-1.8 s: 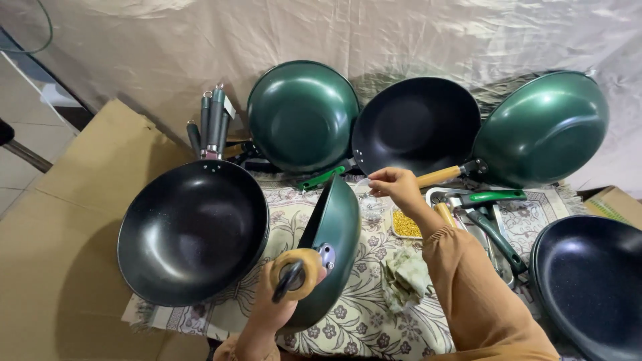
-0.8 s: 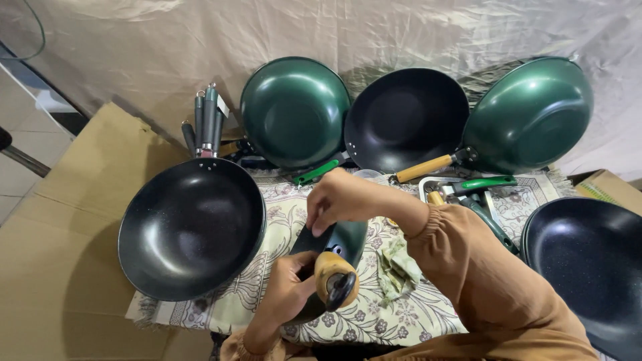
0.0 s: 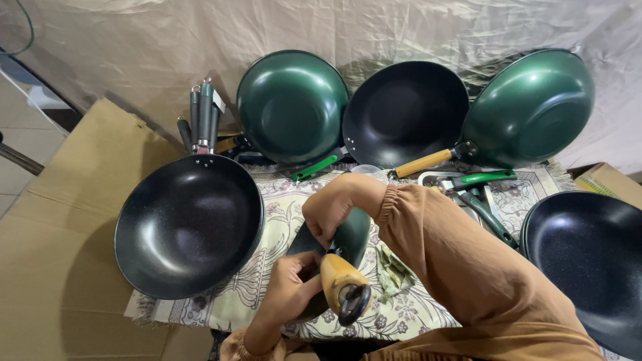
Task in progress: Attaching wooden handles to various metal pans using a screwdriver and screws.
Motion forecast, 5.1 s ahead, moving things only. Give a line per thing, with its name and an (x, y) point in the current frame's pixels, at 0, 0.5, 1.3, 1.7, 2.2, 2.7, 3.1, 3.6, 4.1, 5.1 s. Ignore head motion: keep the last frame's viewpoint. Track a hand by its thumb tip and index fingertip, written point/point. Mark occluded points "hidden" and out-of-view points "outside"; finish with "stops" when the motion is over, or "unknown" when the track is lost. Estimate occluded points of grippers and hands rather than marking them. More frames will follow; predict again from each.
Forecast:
green wok with black interior: (331, 243) (331, 241) (324, 237) (311, 231) (309, 232) (307, 233) (309, 231) (310, 232) (312, 229) (314, 226)
wooden pan handle with black loop: (343, 284) (334, 275) (296, 263) (256, 252) (251, 256) (243, 259) (246, 263) (249, 268) (259, 259) (302, 245)
left hand: (334, 271)/(328, 277) (336, 267)/(337, 258) (319, 267)/(320, 259) (301, 253)/(300, 239) (297, 253)/(295, 242) (294, 255)/(289, 245) (295, 255)/(286, 247) (298, 257)/(289, 254) (301, 256)/(294, 246) (315, 255)/(293, 275)
right hand: (328, 245)/(331, 247) (309, 246)/(337, 231) (305, 196)/(310, 192) (361, 174)/(360, 173) (370, 201)/(369, 209) (372, 192)/(352, 189) (373, 190)/(356, 188) (357, 195)/(354, 197) (362, 186)/(364, 189) (316, 238)/(321, 233)

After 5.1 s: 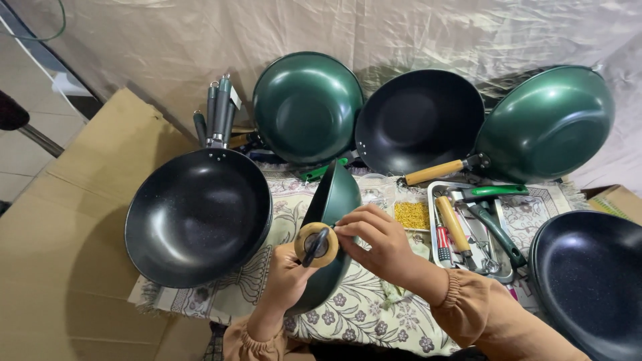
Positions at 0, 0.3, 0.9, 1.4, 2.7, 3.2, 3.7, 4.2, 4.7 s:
wooden pan handle with black loop: (316, 244) (324, 251) (335, 259) (336, 258) (327, 259) (331, 260) stops
left hand: (328, 255)/(305, 274) (329, 255)/(305, 275) (334, 257)/(315, 275) (334, 256)/(311, 276) (331, 257)/(309, 278) (333, 258)/(312, 278) (332, 256)/(315, 275) (334, 256)/(332, 268) (338, 256)/(340, 257)
right hand: (332, 237)/(338, 232) (334, 243)/(336, 237) (339, 238)/(338, 234) (342, 242)/(341, 233) (340, 245)/(350, 239) (339, 241)/(339, 233) (338, 246)/(338, 233) (346, 245)/(335, 233) (337, 246)/(340, 234)

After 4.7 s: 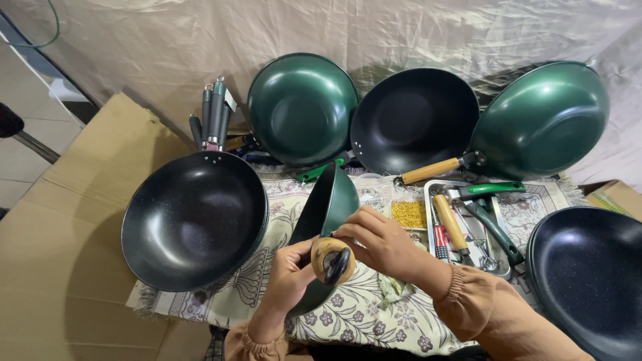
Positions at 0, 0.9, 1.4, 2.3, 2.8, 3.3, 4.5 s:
left hand: (335, 257)/(338, 257) (334, 256)/(339, 251) (336, 260)/(341, 239) (335, 258)/(340, 246) (334, 261)/(339, 248) (333, 262)/(339, 242) (333, 252)/(338, 237)
right hand: (335, 247)/(337, 234) (337, 244)/(336, 233) (334, 248)/(339, 238) (334, 245)/(337, 233) (338, 243)/(336, 232) (339, 245)/(334, 233) (360, 206)/(358, 199)

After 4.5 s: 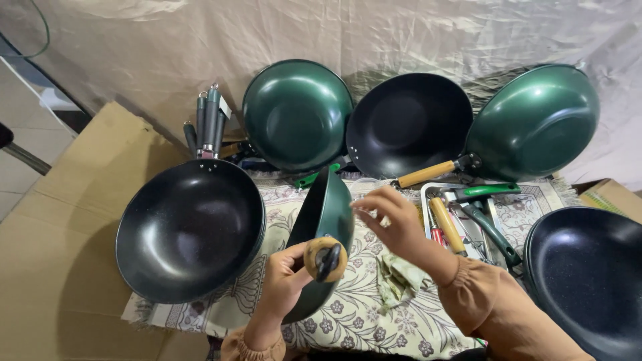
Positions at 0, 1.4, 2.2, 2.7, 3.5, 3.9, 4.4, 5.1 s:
green wok with black interior: (321, 229) (326, 228) (328, 237) (340, 257) (327, 255) stops
wooden pan handle with black loop: (325, 259) (289, 235) (365, 231) (390, 223) (386, 236) (393, 245) (392, 247) (390, 242)
small silver screw: hidden hidden (363, 180) (354, 201) hidden hidden hidden hidden
left hand: (330, 261)/(335, 245) (317, 252)/(311, 253) (345, 256)/(320, 267) (365, 262)/(353, 264) (344, 264)/(336, 262) (347, 268)/(339, 271) stops
right hand: (356, 212)/(354, 206) (379, 203)/(378, 207) (366, 179)/(374, 181) (354, 201)/(362, 195) (345, 228)/(348, 224) (353, 253)/(346, 257) (346, 257)/(343, 259) (337, 256)/(347, 256)

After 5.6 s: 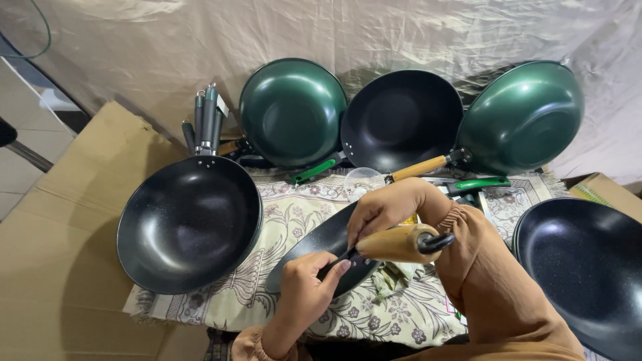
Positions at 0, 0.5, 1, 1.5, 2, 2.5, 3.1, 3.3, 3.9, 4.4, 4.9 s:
green wok with black interior: (325, 251) (327, 249) (331, 240) (323, 233) (318, 221) (313, 219) (312, 218) (311, 219) (309, 218) (310, 226) (316, 236)
wooden pan handle with black loop: (395, 244) (383, 234) (380, 239) (371, 234) (350, 223) (329, 215) (334, 221) (337, 225) (330, 225) (352, 228) (375, 230)
left hand: (347, 262)/(338, 270) (341, 259)/(333, 266) (346, 262)/(328, 279) (342, 253)/(328, 271) (326, 243)/(314, 267) (316, 238)/(300, 265) (317, 239)/(303, 265) (317, 241)/(304, 266) (314, 241)/(298, 267) (324, 246)/(305, 271) (338, 255)/(324, 278)
right hand: (360, 243)/(350, 250) (362, 263)/(345, 250) (353, 257)/(344, 251) (338, 244)/(341, 243) (367, 181)/(364, 178) (392, 207)/(372, 210) (374, 200)/(365, 201) (370, 202)/(368, 205) (370, 200)/(368, 204) (372, 191)/(375, 191) (357, 258)/(361, 251)

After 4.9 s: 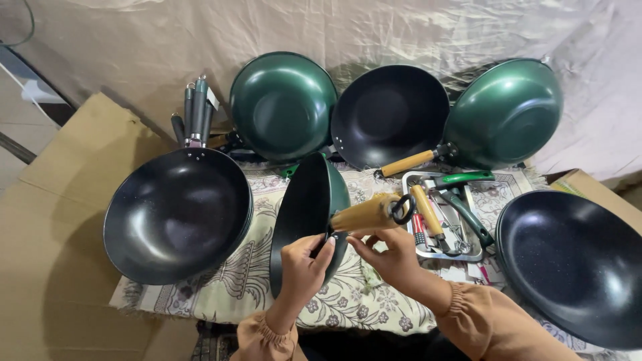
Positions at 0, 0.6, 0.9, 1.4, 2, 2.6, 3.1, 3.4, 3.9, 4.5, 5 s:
wooden pan handle with black loop: (367, 215) (371, 220) (373, 223) (374, 225) (371, 222) (374, 224) (376, 226) (376, 228) stops
right hand: (350, 242)/(354, 235) (341, 246)/(344, 241) (342, 248)/(344, 243) (345, 250)/(344, 241) (343, 250)/(341, 240) (342, 251)/(344, 241) (346, 251)/(343, 241) (343, 252)/(344, 241) stops

